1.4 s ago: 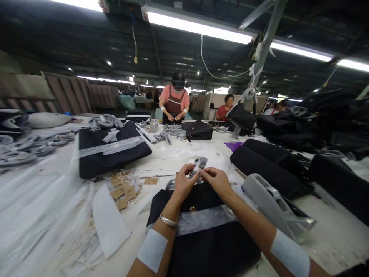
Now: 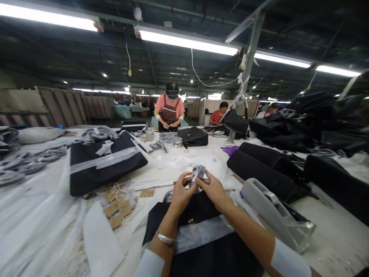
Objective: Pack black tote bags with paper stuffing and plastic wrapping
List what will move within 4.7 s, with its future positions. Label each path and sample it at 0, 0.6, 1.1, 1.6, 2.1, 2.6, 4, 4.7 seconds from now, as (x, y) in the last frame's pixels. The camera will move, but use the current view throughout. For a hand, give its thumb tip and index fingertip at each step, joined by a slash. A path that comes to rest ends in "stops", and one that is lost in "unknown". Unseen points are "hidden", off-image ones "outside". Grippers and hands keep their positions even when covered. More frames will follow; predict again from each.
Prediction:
coiled plastic-wrapped strap: (198, 173) (190, 173) (174, 173) stops
brown paper hang tag: (147, 193) (147, 193) (147, 193) (147, 193) (147, 193) (147, 193) (161, 176) (173, 174)
left hand: (198, 182)/(191, 174) (192, 177)/(186, 172) (179, 152)/(178, 147) (171, 182)/(170, 177) (189, 258)/(187, 228) (145, 207)/(150, 201) (170, 147)/(169, 142) (169, 164)/(168, 160)
right hand: (196, 178)/(202, 168) (212, 171)/(208, 166) (214, 171)/(208, 167) (207, 173)/(203, 169) (196, 171)/(194, 167) (167, 176)/(166, 171) (168, 179)/(163, 171) (179, 167)/(172, 171)

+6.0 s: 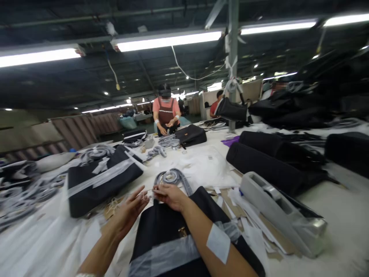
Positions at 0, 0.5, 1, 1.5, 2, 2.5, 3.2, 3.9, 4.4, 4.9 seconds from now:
black tote bag: (190, 246) (190, 246) (190, 246) (190, 246) (190, 246) (190, 246) (194, 253) (188, 220) (188, 227) (185, 226)
brown paper hang tag: (158, 190) (159, 183) (157, 189) (158, 189) (136, 212) (130, 246) (134, 233) stops
left hand: (144, 196)/(145, 186) (151, 190)/(149, 182) (151, 192)/(140, 178) (150, 186)/(141, 178) (135, 206)/(138, 191) (126, 250)/(129, 234) (184, 206)/(185, 197) (189, 192)/(187, 191) (184, 205)/(186, 208) (184, 204)/(186, 191)
right hand: (155, 185)/(155, 189) (155, 189)/(154, 188) (155, 194)/(151, 194) (158, 195)/(155, 194) (162, 193)/(155, 190) (156, 188)/(151, 184) (208, 197)/(206, 188) (215, 205)/(203, 195) unknown

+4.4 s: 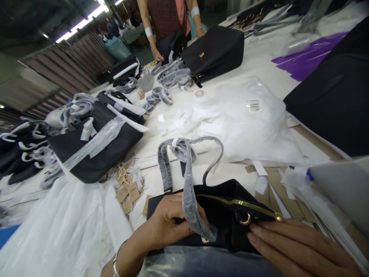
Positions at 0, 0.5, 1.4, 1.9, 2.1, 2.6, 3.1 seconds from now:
black tote bag: (210, 242) (206, 249) outside outside outside (209, 252) (208, 252)
left hand: (204, 226)/(209, 234) (203, 211)/(207, 190) (191, 267)/(197, 237) outside/(194, 257) outside/(192, 251) (186, 185)/(189, 171) (180, 167)/(184, 161)

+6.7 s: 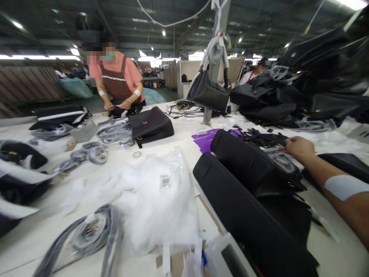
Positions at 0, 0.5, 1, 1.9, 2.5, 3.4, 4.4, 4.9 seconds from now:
short black leather strap: (281, 148) (268, 246) hidden outside outside outside outside outside
right hand: (282, 141)/(280, 142) (256, 227)/(257, 235) unknown

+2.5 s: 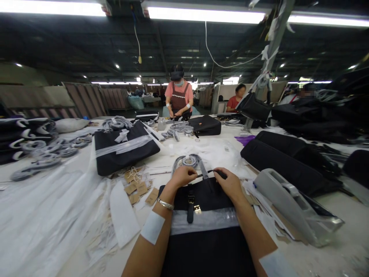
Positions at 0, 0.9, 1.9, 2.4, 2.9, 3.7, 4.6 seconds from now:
left hand: (197, 176)/(197, 176) (208, 170)/(206, 172) (207, 168)/(207, 167) (209, 172)/(205, 172) (207, 173)/(208, 174) (202, 165)/(203, 166) (207, 171)/(205, 167)
right hand: (215, 173)/(214, 170) (207, 173)/(205, 174) (211, 172)/(207, 169) (210, 173)/(204, 173) (209, 171)/(210, 171) (213, 169)/(212, 167) (210, 170)/(209, 166)

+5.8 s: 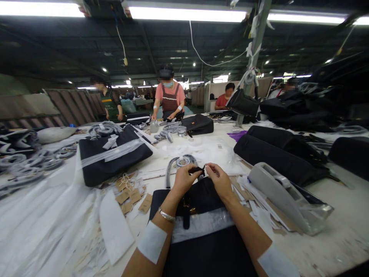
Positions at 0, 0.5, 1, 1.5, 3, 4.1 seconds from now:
short black leather strap: (197, 170) (194, 165) (200, 176) (206, 184) (200, 178) hidden
white wrapping strip: hidden hidden hidden hidden (197, 150) (209, 200)
left hand: (201, 172)/(201, 171) (197, 165)/(195, 167) (201, 175)/(198, 176) (209, 175)/(209, 183) (204, 175)/(204, 182) (212, 189)/(210, 191)
right hand: (206, 168)/(205, 166) (207, 170)/(208, 171) (207, 168)/(195, 175) (204, 170)/(197, 175) (190, 142)/(191, 144) (207, 191)/(209, 196)

